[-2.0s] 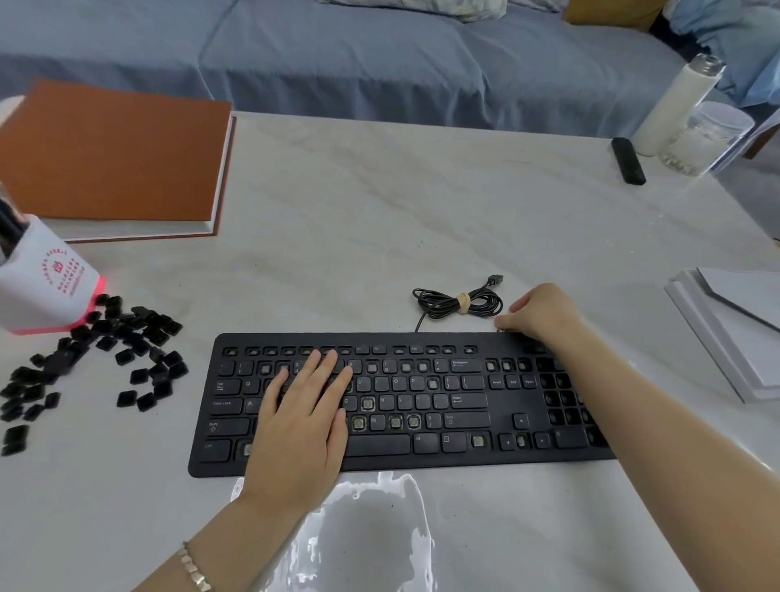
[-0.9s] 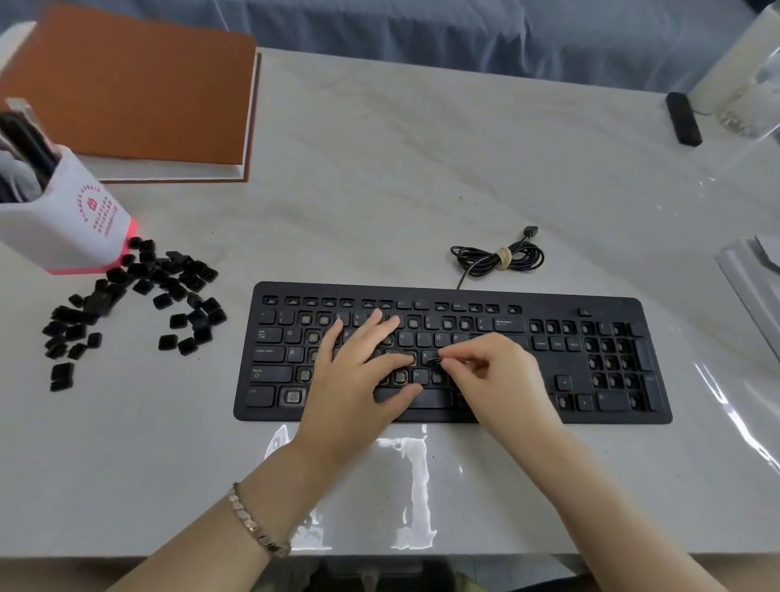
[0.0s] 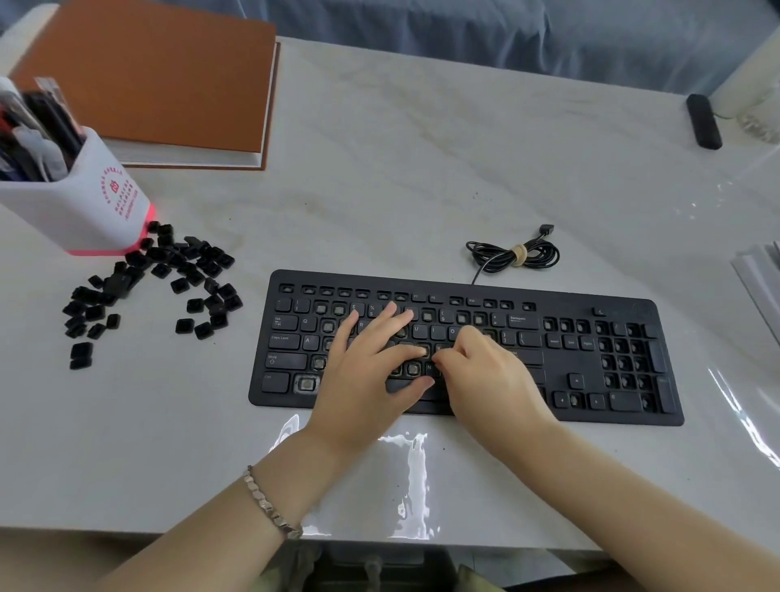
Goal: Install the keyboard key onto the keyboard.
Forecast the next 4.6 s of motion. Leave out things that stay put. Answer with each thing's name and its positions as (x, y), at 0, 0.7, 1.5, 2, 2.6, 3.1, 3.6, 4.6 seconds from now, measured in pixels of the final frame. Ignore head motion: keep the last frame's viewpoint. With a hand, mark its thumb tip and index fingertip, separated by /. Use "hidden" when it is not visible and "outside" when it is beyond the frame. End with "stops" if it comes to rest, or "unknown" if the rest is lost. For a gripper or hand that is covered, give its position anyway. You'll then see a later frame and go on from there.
small metal pry tool: (431, 358) (433, 359) (441, 358) (451, 356) (499, 338) (497, 339) (494, 341) (371, 348)
black keycap: hidden hidden hidden (433, 367) (411, 367) (410, 362) (414, 369) hidden
left hand: (431, 376)/(423, 355) (433, 372)/(426, 358) (433, 367)/(426, 361) (433, 362)/(416, 357) (412, 360)/(404, 351) (414, 363)/(410, 358) (414, 368)/(416, 361) (338, 374)/(328, 342)
right hand: (462, 407)/(455, 385) (439, 342)/(433, 348) (446, 347)/(437, 359) (455, 351)/(450, 355) (500, 337)/(500, 339) (497, 339)/(497, 340) (493, 343)/(494, 343) (381, 342)/(372, 339)

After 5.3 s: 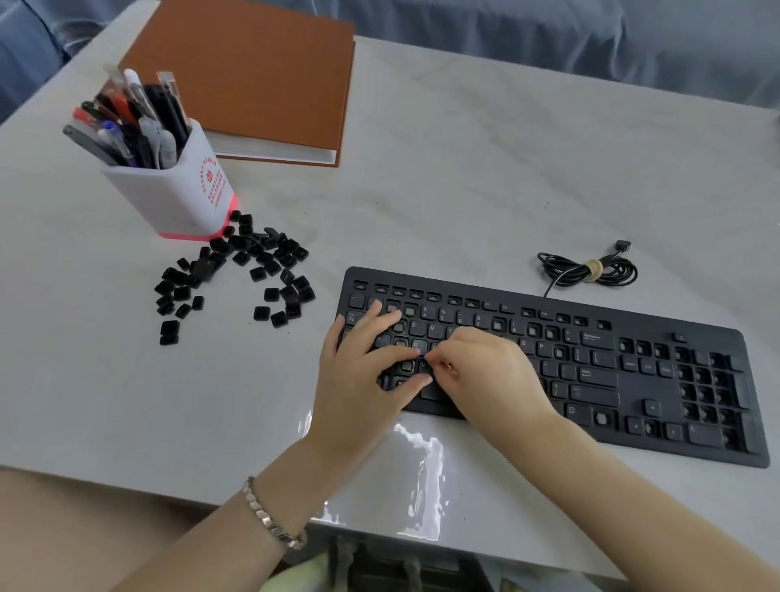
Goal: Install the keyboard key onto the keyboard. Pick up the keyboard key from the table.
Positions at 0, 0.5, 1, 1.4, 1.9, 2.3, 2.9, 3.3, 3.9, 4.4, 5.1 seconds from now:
small metal pry tool: (423, 358) (432, 353) (434, 356) (456, 349) (581, 296) (602, 301) stops
black keycap: hidden hidden hidden (425, 368) (396, 358) (459, 364) (447, 369) (446, 370) (445, 372) hidden hidden
black keycap: hidden hidden hidden hidden hidden hidden hidden hidden hidden (281, 320) (286, 292)
left hand: (428, 371)/(418, 358) (430, 371)/(423, 361) (431, 369)/(423, 365) (432, 371)/(420, 369) (427, 352)/(436, 346) (450, 367)/(462, 349) (392, 344)/(391, 319) (387, 356)/(376, 312) (388, 356)/(376, 312) (292, 326)/(279, 299) (233, 295)/(240, 298)
right hand: (440, 374)/(430, 376) (438, 349)/(437, 355) (442, 355)/(440, 360) (460, 344)/(457, 346) (599, 291)/(584, 278) (457, 382)/(450, 356) (446, 380)/(444, 367) (448, 378)/(446, 367) (453, 380)/(451, 376) (374, 314)/(362, 310) (299, 306)/(298, 299)

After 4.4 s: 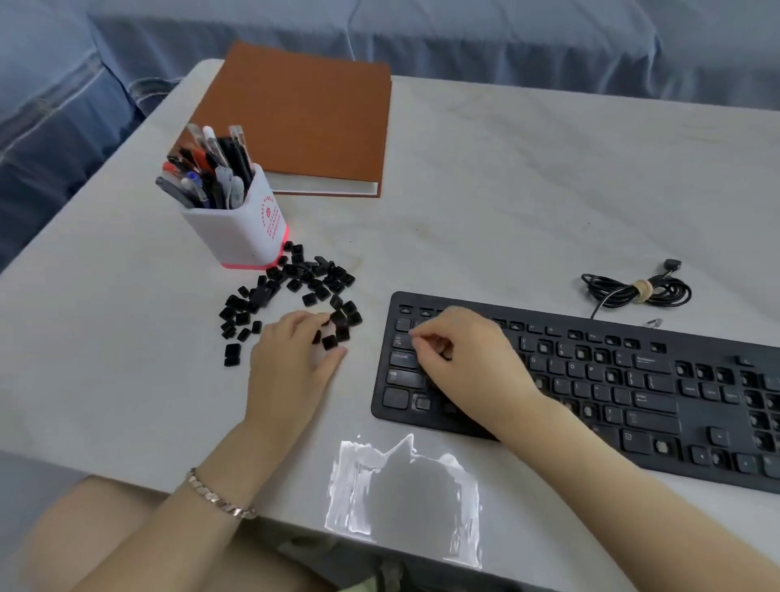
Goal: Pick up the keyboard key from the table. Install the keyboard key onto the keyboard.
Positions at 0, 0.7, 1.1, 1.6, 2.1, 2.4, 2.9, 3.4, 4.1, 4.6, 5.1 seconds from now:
black keycap: (329, 342) (333, 315) (354, 332) (405, 336) (496, 352) (539, 361) (562, 384) (620, 417) (578, 406) (579, 404) (622, 396)
black keycap: hidden (288, 329) (288, 343) (362, 342) (450, 341) (477, 353) (489, 373) hidden hidden hidden hidden
black keycap: hidden (294, 317) (279, 311) stops
left hand: (339, 348)/(327, 322) (287, 319)/(293, 322) (292, 328)/(304, 324) (392, 318)/(398, 334) (458, 344)/(457, 338) (480, 351)/(504, 337) (493, 374)/(509, 358) (484, 378)/(497, 370) (481, 390)/(493, 381) stops
right hand: (419, 336)/(407, 333) (346, 329)/(344, 322) (348, 330)/(333, 325) (407, 349)/(394, 323) (491, 361)/(496, 336) (528, 380)/(535, 346) (538, 400)/(557, 361) (605, 433)/(615, 403) (560, 414)/(567, 395) (565, 412)/(571, 395) (594, 399)/(611, 377)

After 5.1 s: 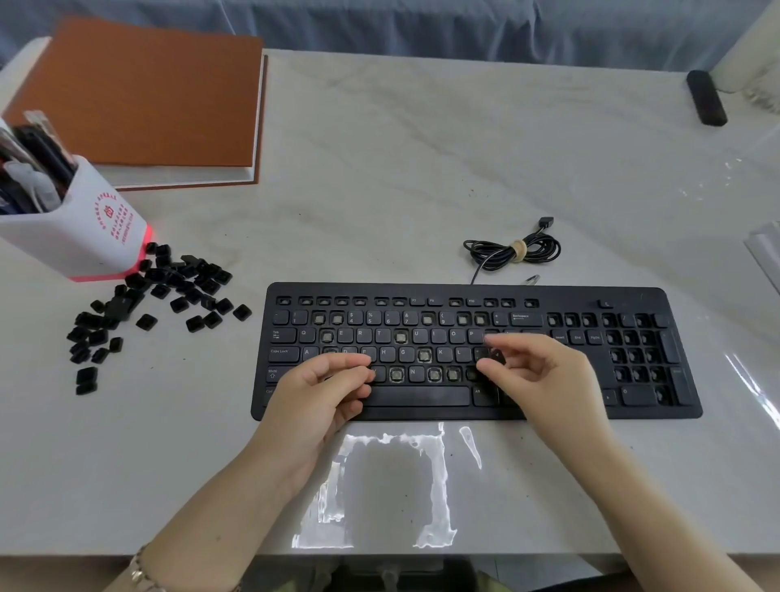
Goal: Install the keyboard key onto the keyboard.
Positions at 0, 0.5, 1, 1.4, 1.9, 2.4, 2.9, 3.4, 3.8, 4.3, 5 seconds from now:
black keycap: (494, 356) (483, 371) (474, 373) (471, 373) hidden hidden hidden hidden hidden hidden hidden
black keycap: hidden hidden hidden (370, 364) (402, 373) (472, 381) (458, 373) (455, 373) (454, 372) (454, 374) hidden
black keycap: hidden hidden hidden hidden (355, 376) (345, 388) (347, 383) (350, 373) (370, 368) (377, 352) (297, 349)
left hand: (366, 370)/(375, 358) (365, 370)/(374, 359) (365, 372)/(375, 361) (374, 373)/(387, 350) (411, 385)/(409, 363) (381, 378)/(393, 356) (367, 378)/(368, 347) (367, 381)/(355, 343) (385, 382)/(374, 347) (379, 366)/(382, 342) (306, 358)/(312, 333)
right hand: (473, 364)/(481, 340) (476, 380)/(471, 355) (469, 379)/(463, 365) (479, 378)/(470, 361) (414, 372)/(411, 371) (467, 395)/(467, 375) (453, 379)/(449, 362) (452, 376)/(449, 359) (460, 367)/(460, 365) (458, 369)/(461, 366) (433, 303)/(442, 283)

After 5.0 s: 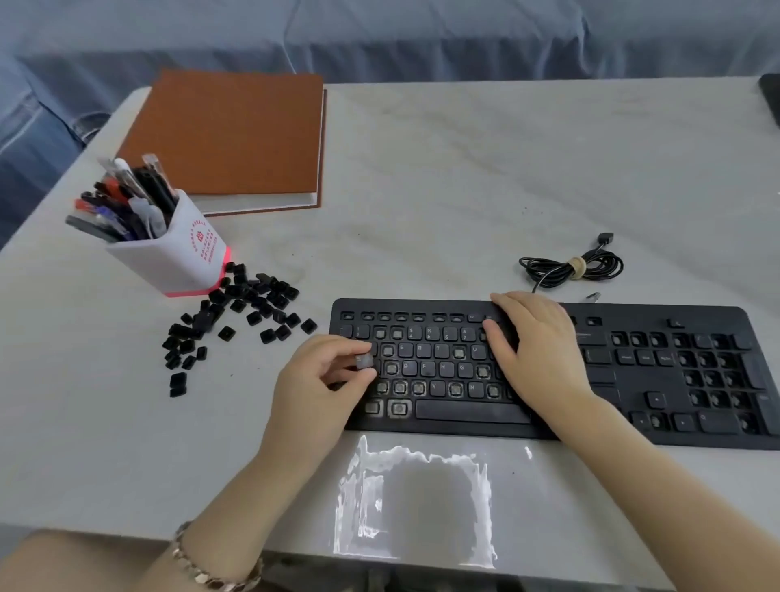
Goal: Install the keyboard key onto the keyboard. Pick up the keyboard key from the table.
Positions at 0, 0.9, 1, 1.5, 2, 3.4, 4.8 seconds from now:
black keycap: (364, 361) (389, 367) (390, 367) (391, 367) (390, 366) hidden hidden
black keycap: (308, 326) (308, 326) (308, 326) (308, 326) (308, 326) (294, 328) (463, 380)
black keycap: hidden hidden hidden hidden (282, 331) (222, 350) hidden
left hand: (371, 370)/(379, 347) (396, 373)/(399, 357) (397, 372)/(399, 356) (400, 361)/(381, 322) (398, 360)/(357, 318) (228, 343)/(238, 331) (370, 378)/(388, 370)
right hand: (490, 320)/(497, 300) (489, 317)/(494, 299) (491, 317)/(495, 299) (491, 317)/(495, 297) (491, 317)/(496, 300) (300, 320)/(293, 318) (461, 392)/(448, 357)

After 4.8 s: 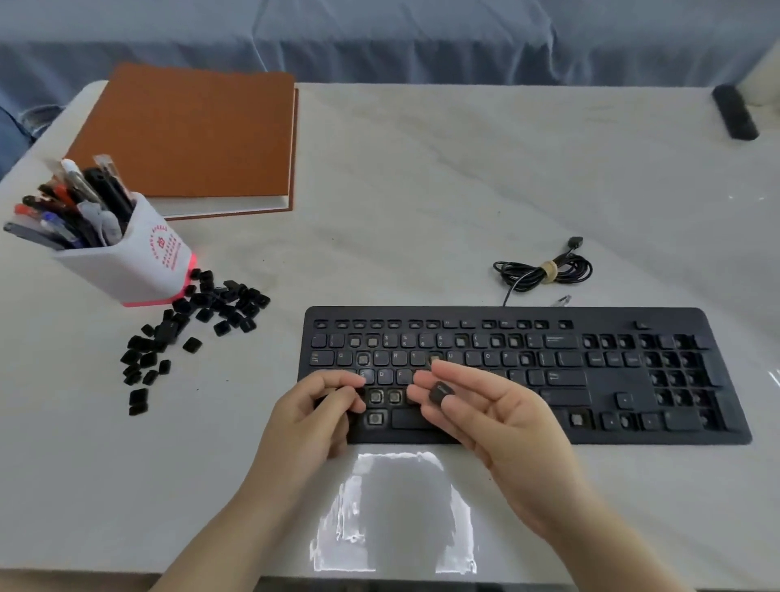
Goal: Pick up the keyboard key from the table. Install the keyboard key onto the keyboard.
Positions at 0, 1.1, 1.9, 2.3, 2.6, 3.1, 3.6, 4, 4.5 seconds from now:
black keycap: (440, 393) (673, 339) (650, 338) (654, 337) (654, 338) (675, 343) stops
black keycap: hidden hidden (460, 393) (500, 387) (534, 388) (552, 396) (587, 403) (724, 346) (692, 340)
left hand: (346, 390)/(365, 382) (467, 388)/(480, 389) (454, 401)/(481, 382) (495, 393)/(506, 376) (526, 400)/(537, 377) (539, 400)/(571, 386) (555, 405)/(564, 371) (508, 385)/(536, 368) (503, 383)/(523, 382)
right hand: (439, 404)/(425, 368) (667, 345)/(656, 322) (650, 350)/(640, 331) (657, 347)/(640, 332) (655, 348)/(639, 331) (564, 375)/(556, 382) (574, 407)/(567, 388) (703, 355)/(706, 330) (669, 347)/(671, 330)

